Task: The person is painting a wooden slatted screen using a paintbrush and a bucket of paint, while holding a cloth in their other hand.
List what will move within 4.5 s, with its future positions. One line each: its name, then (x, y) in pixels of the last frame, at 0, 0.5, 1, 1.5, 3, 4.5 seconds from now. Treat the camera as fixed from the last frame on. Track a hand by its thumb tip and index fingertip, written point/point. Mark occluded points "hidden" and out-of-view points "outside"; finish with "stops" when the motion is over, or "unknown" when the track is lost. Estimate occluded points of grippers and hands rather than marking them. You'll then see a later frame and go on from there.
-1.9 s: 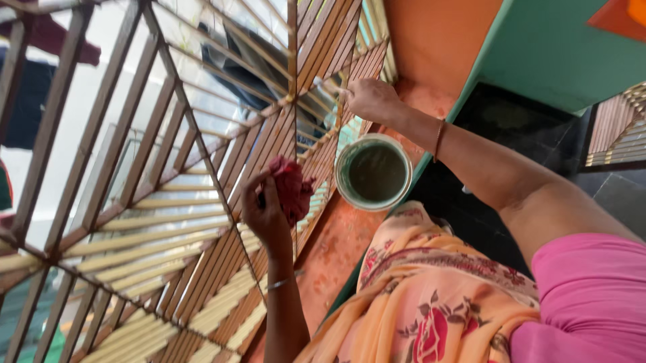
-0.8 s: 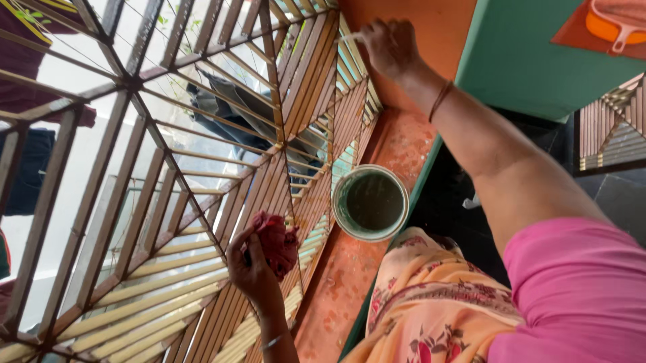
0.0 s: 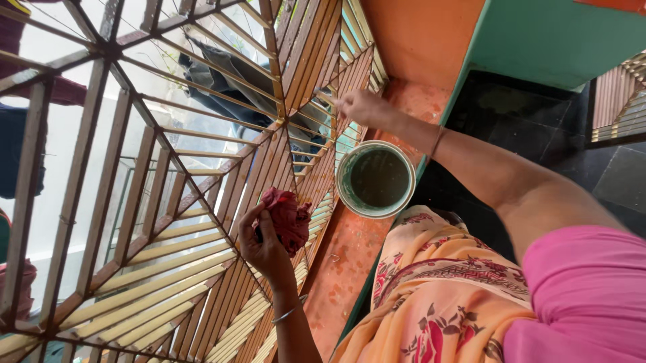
white toothbrush: (334, 101) (352, 55) (355, 41) (368, 32) (346, 84) (357, 52)
crumpled red cloth: (288, 220) (282, 225) (277, 228) (279, 232) (282, 221) (280, 216)
left hand: (263, 213)/(263, 206) (258, 217)/(258, 210) (251, 221)/(249, 214) (252, 225)/(252, 218) (259, 215)/(259, 209) (256, 213)/(255, 206)
right hand: (341, 96)/(348, 111) (354, 61)/(365, 75) (366, 37)/(374, 46) (374, 31)/(384, 33) (349, 84)/(358, 104) (357, 52)/(369, 61)

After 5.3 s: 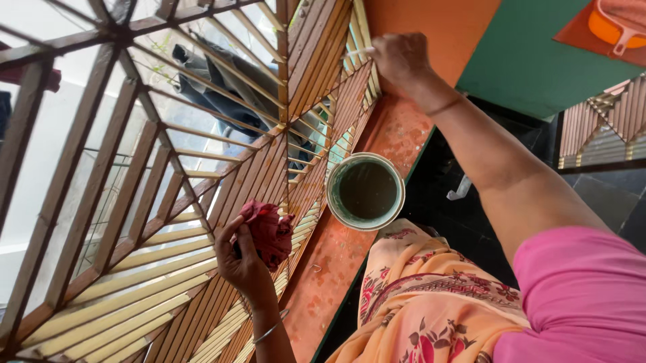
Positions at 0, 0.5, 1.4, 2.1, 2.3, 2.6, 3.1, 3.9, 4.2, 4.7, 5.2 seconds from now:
white toothbrush: (363, 50) (351, 81) (309, 109) (348, 170) (361, 184) (357, 181) (348, 176) (298, 120) (298, 126) (306, 119) (305, 123)
crumpled red cloth: (268, 232) (273, 235) (271, 238) (272, 245) (286, 246) (283, 245) (282, 242) (268, 244) (267, 246) stops
left hand: (241, 229)/(241, 220) (248, 228)/(249, 223) (251, 231)/(250, 227) (249, 240)/(251, 235) (266, 239)/(267, 236) (266, 241)/(266, 235) (264, 237)/(265, 231) (250, 239)/(251, 234) (249, 240)/(249, 235) (246, 241)/(246, 236) (245, 242)/(244, 237)
right hand: (365, 51)/(381, 57) (350, 93)/(356, 108) (321, 122)/(325, 131) (356, 172)/(363, 174) (370, 180)/(370, 180) (370, 189)/(370, 190) (362, 179)/(356, 173) (311, 122)/(313, 121) (315, 132)/(320, 134) (317, 121)/(319, 120) (319, 125)/(329, 132)

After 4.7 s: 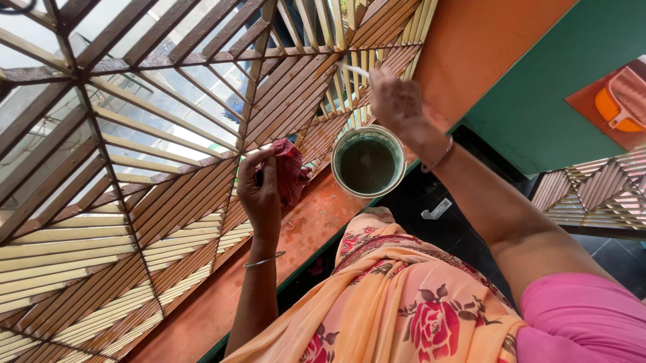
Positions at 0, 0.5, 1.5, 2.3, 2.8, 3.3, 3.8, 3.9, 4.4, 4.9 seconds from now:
white toothbrush: (363, 73) (359, 77) (370, 84) (365, 78) (382, 74) (364, 71) (366, 76) (369, 77) (367, 65) (370, 71)
left hand: (271, 158)/(273, 153) (269, 158)/(271, 153) (261, 160)/(262, 155) (264, 158)/(266, 151) (259, 161)/(259, 155) (262, 157)/(264, 152) (263, 157)/(264, 152) (262, 156)/(264, 152) (264, 156)/(266, 152) (260, 155)/(262, 149)
right hand: (374, 79)/(374, 80) (372, 85)/(376, 97) (390, 94)/(392, 98) (371, 84)/(372, 89) (395, 82)/(395, 85) (370, 75)/(368, 77) (372, 83)/(370, 77) (377, 88)/(377, 77) (375, 82)/(376, 73) (379, 94)/(378, 73)

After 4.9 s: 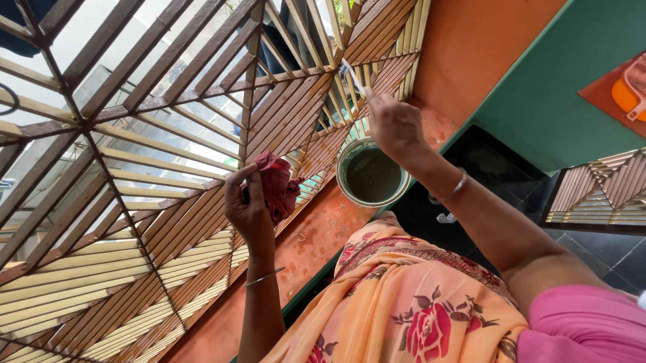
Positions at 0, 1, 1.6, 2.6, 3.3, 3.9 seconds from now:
white toothbrush: (358, 83) (341, 80) (355, 80) (324, 68) (336, 79) (314, 72)
crumpled red cloth: (277, 186) (280, 186) (275, 191) (274, 190) (274, 197) (270, 199)
left hand: (254, 173)/(256, 167) (257, 175)/(258, 169) (254, 177)/(255, 171) (250, 179)/(252, 174) (251, 185)/(253, 180) (248, 192)/(248, 186)
right hand: (369, 105)/(366, 84) (360, 107)/(352, 86) (370, 97)/(366, 89) (340, 83)/(333, 66) (353, 109)/(346, 84) (340, 93)/(330, 71)

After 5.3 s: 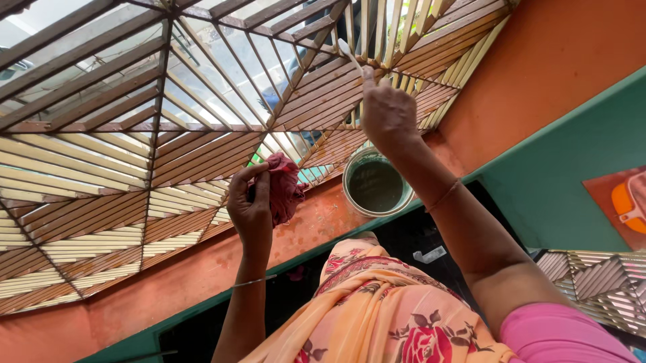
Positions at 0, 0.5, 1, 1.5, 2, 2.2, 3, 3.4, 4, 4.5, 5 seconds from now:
white toothbrush: (356, 63) (343, 74) (360, 65) (360, 70) (359, 72) (350, 74) (373, 77) (363, 62) (364, 76) (381, 57) (396, 40)
left hand: (266, 175)/(266, 169) (264, 168)/(265, 163) (261, 168)/(262, 163) (262, 167)/(262, 160) (268, 167)/(268, 161) (272, 164)/(272, 159) (267, 164)/(267, 159) (265, 165)/(265, 159) (265, 165)/(266, 158) (268, 163)/(269, 157) (261, 163)/(262, 157)
right hand: (378, 89)/(372, 65) (348, 101)/(351, 81) (374, 90)/(374, 67) (373, 101)/(375, 79) (366, 93)/(363, 84) (357, 79)/(340, 79) (389, 101)/(389, 87) (381, 86)/(378, 61) (373, 95)/(357, 96) (403, 84)/(398, 55) (422, 66)/(416, 36)

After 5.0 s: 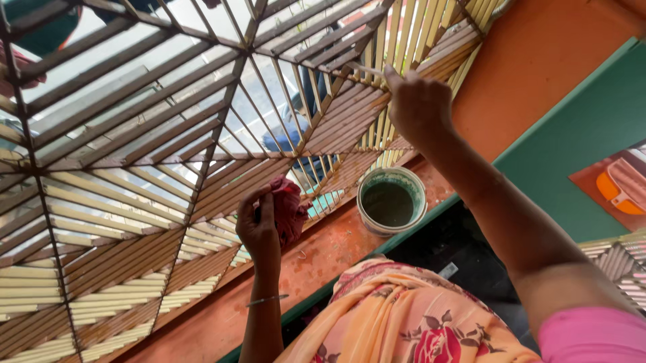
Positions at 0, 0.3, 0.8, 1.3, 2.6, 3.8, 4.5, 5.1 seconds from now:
white toothbrush: (372, 72) (360, 91) (344, 89) (380, 67) (369, 65) (374, 41) (401, 0) (356, 40)
right hand: (399, 89)/(389, 66) (373, 110)/(372, 99) (360, 104)/(360, 99) (393, 79)/(390, 83) (386, 80)/(387, 71) (376, 66)/(379, 65) (416, 20)/(419, 34) (377, 52)/(383, 62)

